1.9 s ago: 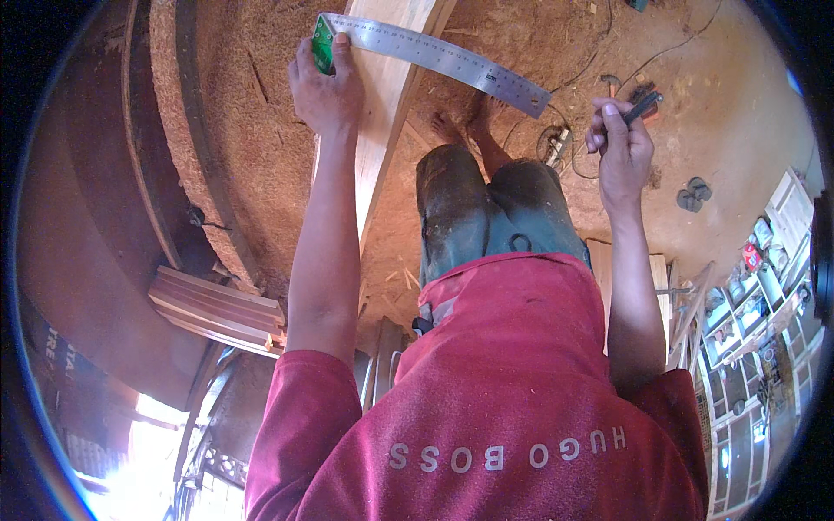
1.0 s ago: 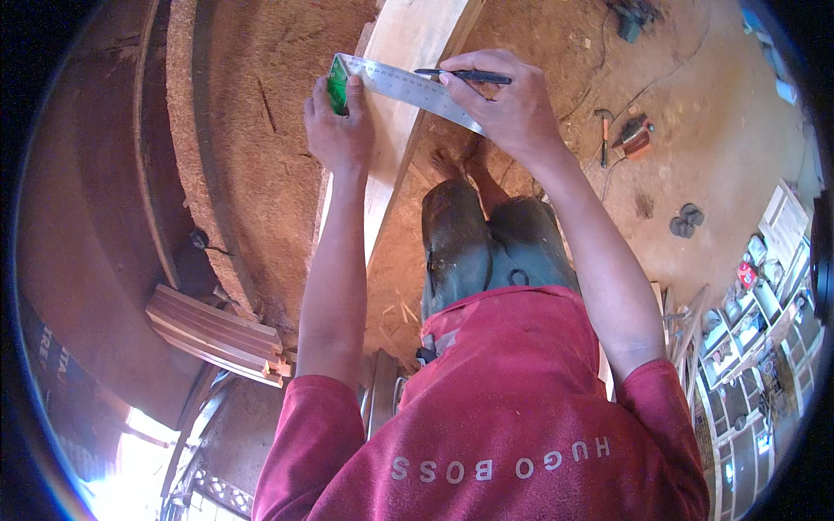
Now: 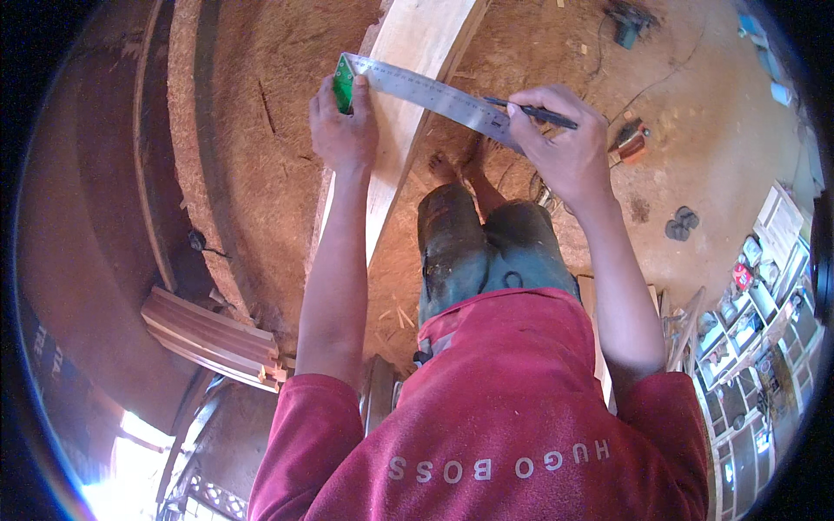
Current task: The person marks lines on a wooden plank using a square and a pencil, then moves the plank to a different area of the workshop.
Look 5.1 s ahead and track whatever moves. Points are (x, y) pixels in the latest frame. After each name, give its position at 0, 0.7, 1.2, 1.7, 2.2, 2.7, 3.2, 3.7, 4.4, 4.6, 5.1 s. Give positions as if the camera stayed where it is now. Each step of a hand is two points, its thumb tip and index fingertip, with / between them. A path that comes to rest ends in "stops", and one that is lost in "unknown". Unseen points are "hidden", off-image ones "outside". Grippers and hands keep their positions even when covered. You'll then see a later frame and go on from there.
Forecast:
steel try square with green handle: (427, 94) (428, 103) (427, 100) (427, 100) (411, 93) (423, 100) (412, 151) (416, 136) (415, 136) (404, 130) (396, 128)
black marking pen: (532, 111) (558, 129) (548, 125) (523, 108) (453, 77) (513, 104) (545, 159) (536, 165) (489, 141) (442, 125) (430, 119)
left hand: (365, 78)/(332, 80) (361, 85)/(325, 85) (362, 83)/(328, 84) (363, 84)/(328, 85) (363, 84)/(328, 83) (362, 86)/(329, 86) (347, 135)/(313, 129) (350, 122)/(319, 118) stops
right hand: (514, 112)/(517, 105) (542, 127)/(544, 119) (529, 125)/(531, 116) (506, 110)/(508, 98) (438, 84)/(436, 72) (496, 105)/(496, 98) (530, 158)/(531, 147) (520, 165)/(522, 155) (472, 143)/(474, 132) (426, 131)/(428, 122) (412, 129)/(416, 118)

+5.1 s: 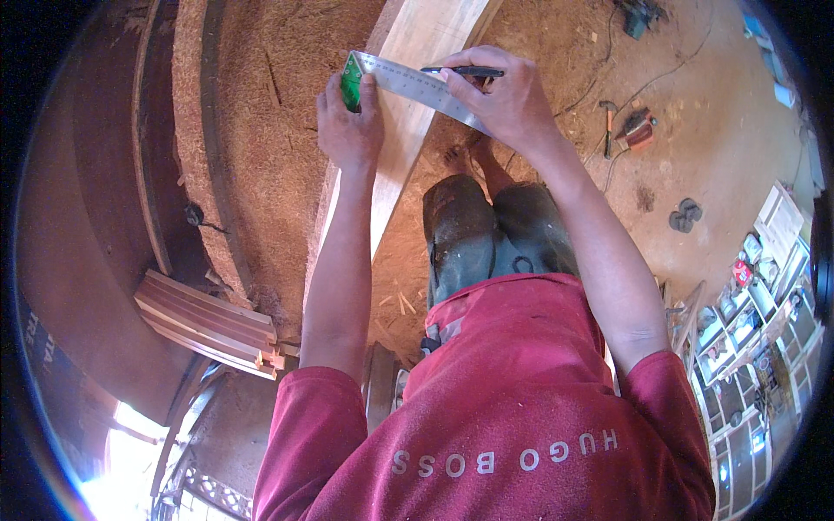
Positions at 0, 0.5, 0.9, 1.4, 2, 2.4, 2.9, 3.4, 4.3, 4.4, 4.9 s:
steel try square with green handle: (420, 87) (429, 91) (439, 88) (440, 92) (437, 89) (427, 84) (424, 81) (431, 141) (388, 221) (391, 211) (392, 199)
black marking pen: (464, 70) (505, 95) (547, 101) (563, 99) (524, 81) (472, 66) (468, 71) (596, 159) (518, 291) (518, 289) (520, 273)
left hand: (373, 77)/(337, 75) (372, 77)/(337, 75) (374, 70)/(338, 72) (372, 73)/(338, 73) (375, 71)/(338, 71) (376, 71)/(339, 70) (377, 71)/(342, 70) (378, 126)/(341, 117) (331, 212)/(307, 204) (331, 203)/(305, 196) (330, 192)/(306, 187)
right hand: (446, 78)/(449, 70) (485, 95)/(491, 90) (529, 103)/(532, 92) (544, 99)/(546, 89) (504, 83)/(507, 74) (456, 72)/(459, 61) (453, 76)/(456, 67) (585, 156)/(588, 148) (507, 289)/(511, 280) (507, 288)/(510, 279) (510, 270)/(513, 262)

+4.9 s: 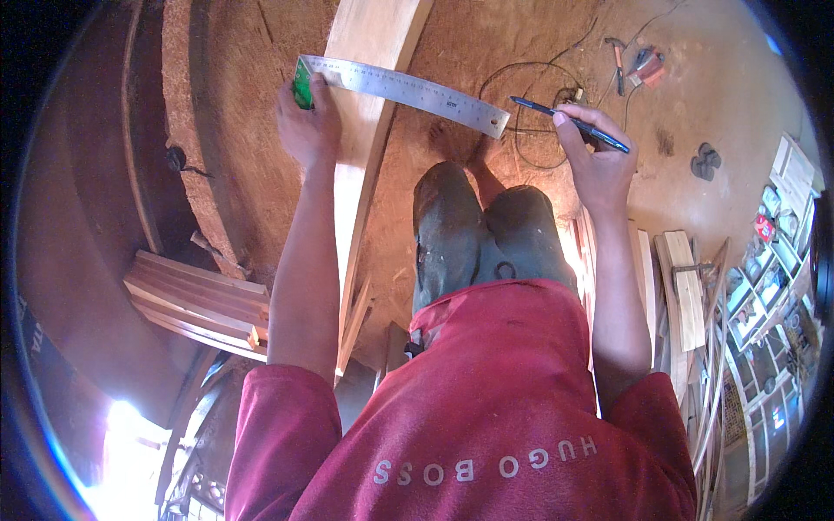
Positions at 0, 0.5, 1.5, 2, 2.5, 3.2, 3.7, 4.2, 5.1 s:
steel try square with green handle: (396, 87) (393, 86) (375, 79) (386, 82) (393, 95) (393, 91) (387, 90) (369, 86) (384, 127)
black marking pen: (572, 122) (508, 85) (406, 57) (451, 80) (516, 110) (488, 98) (432, 69) (392, 66) (505, 121)
left hand: (320, 76)/(294, 84) (320, 77)/(290, 83) (326, 75)/(295, 81) (325, 76)/(296, 82) (320, 85)/(291, 89) (322, 82)/(290, 87) (319, 84)/(291, 88) (320, 82)/(294, 86) (312, 119)/(286, 119)
right hand: (558, 118)/(559, 111) (489, 88)/(487, 79) (387, 67)/(389, 60) (434, 84)/(439, 75) (500, 112)/(501, 101) (471, 100)/(470, 91) (415, 77)/(416, 67) (375, 74)/(379, 69) (489, 124)/(490, 114)

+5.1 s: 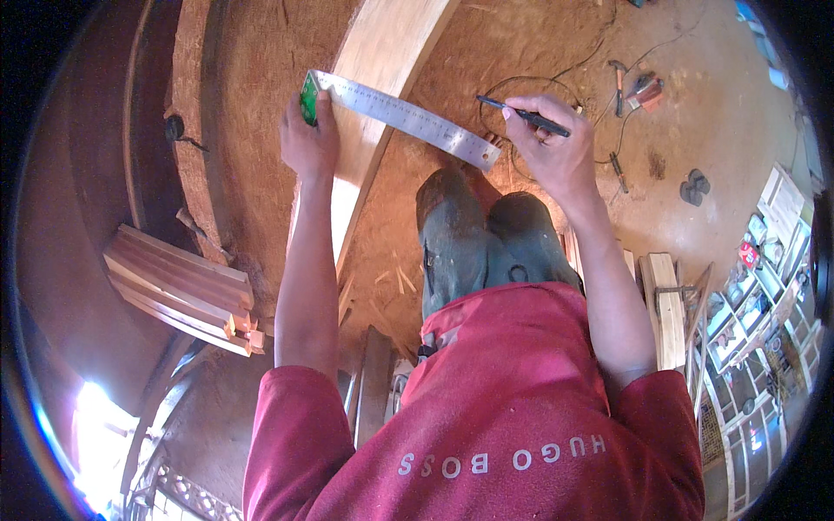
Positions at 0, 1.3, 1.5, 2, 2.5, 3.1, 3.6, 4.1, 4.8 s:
black marking pen: (525, 115) (485, 103) (465, 96) (411, 84) (444, 99) (504, 117) (503, 114) (491, 114) (403, 86)
right hand: (510, 115)/(511, 106) (466, 109)/(469, 95) (447, 101)/(446, 86) (394, 91)/(397, 83) (424, 104)/(426, 94) (488, 121)/(491, 109) (486, 120)/(488, 110) (474, 118)/(475, 106) (386, 96)/(390, 87)

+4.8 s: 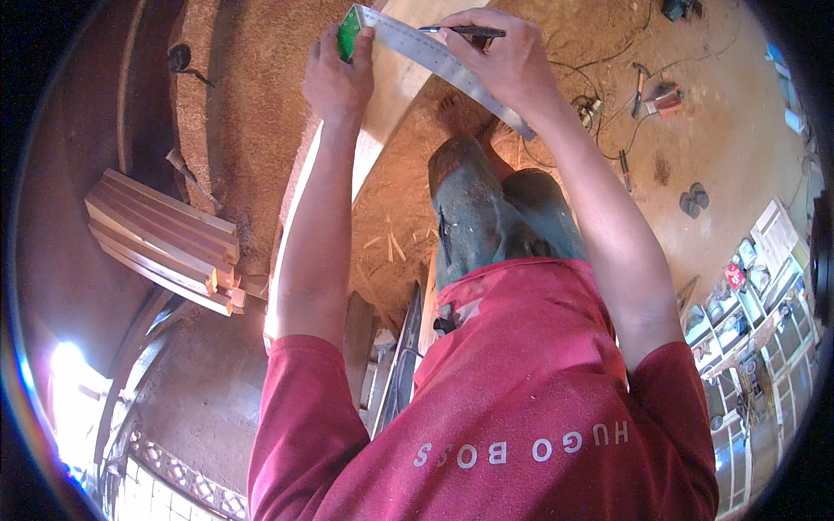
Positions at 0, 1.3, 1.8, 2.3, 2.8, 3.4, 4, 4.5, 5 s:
steel try square with green handle: (433, 56) (407, 215) (385, 292) (407, 283) (432, 273) (449, 274) (495, 284) (498, 312) (471, 320)
black marking pen: (465, 30) (596, 186) outside outside hidden hidden (317, 183) (312, 121) (287, 268)
left hand: (372, 32)/(337, 25) (410, 224)/(400, 216) (391, 290)/(386, 294) (439, 272)/(436, 278) (435, 268)/(430, 273) (457, 270)/(450, 275) (502, 280)/(503, 288) (500, 308)/(506, 313) (470, 315)/(479, 320)
right hand: (446, 36)/(449, 29) (586, 186)/(587, 192) outside outside unknown

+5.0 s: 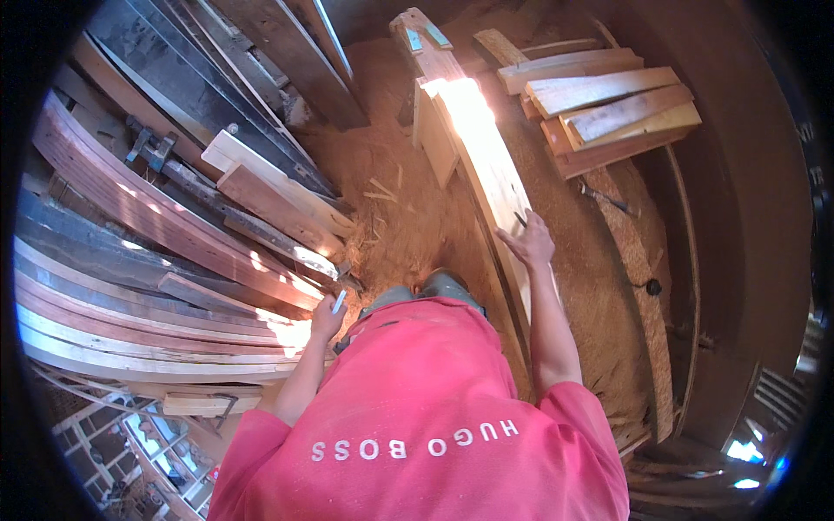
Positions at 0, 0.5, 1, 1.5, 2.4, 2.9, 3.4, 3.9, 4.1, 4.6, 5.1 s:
steel try square with green handle: (339, 302) (332, 345) (332, 376) (330, 271) (513, 205) (512, 202) (509, 203) (504, 205) (511, 202) stops
black marking pen: (521, 220) (453, 91) (454, 113) (486, 143) (550, 272) (573, 222) (532, 192) (504, 185) (519, 180) stops
long pale wooden plank: (532, 280) (528, 281) (536, 295) (543, 331) (543, 322) (542, 302) stops
left hand: (347, 307)/(335, 310) (339, 342)/(334, 351) (340, 376)/(335, 384) (332, 286)/(321, 287) (494, 220)/(477, 228) (495, 216)/(479, 224) (494, 219)/(477, 222) (494, 218)/(477, 218) stops
right hand: (500, 231)/(529, 213) (442, 86)/(453, 86) (445, 114)/(460, 112) (477, 145)/(484, 140) (546, 277)/(546, 265) (561, 229)/(557, 223) (536, 181)/(531, 192) (499, 177)/(502, 188) (511, 174)/(514, 182) (516, 164)/(518, 174) (520, 167)/(520, 178)

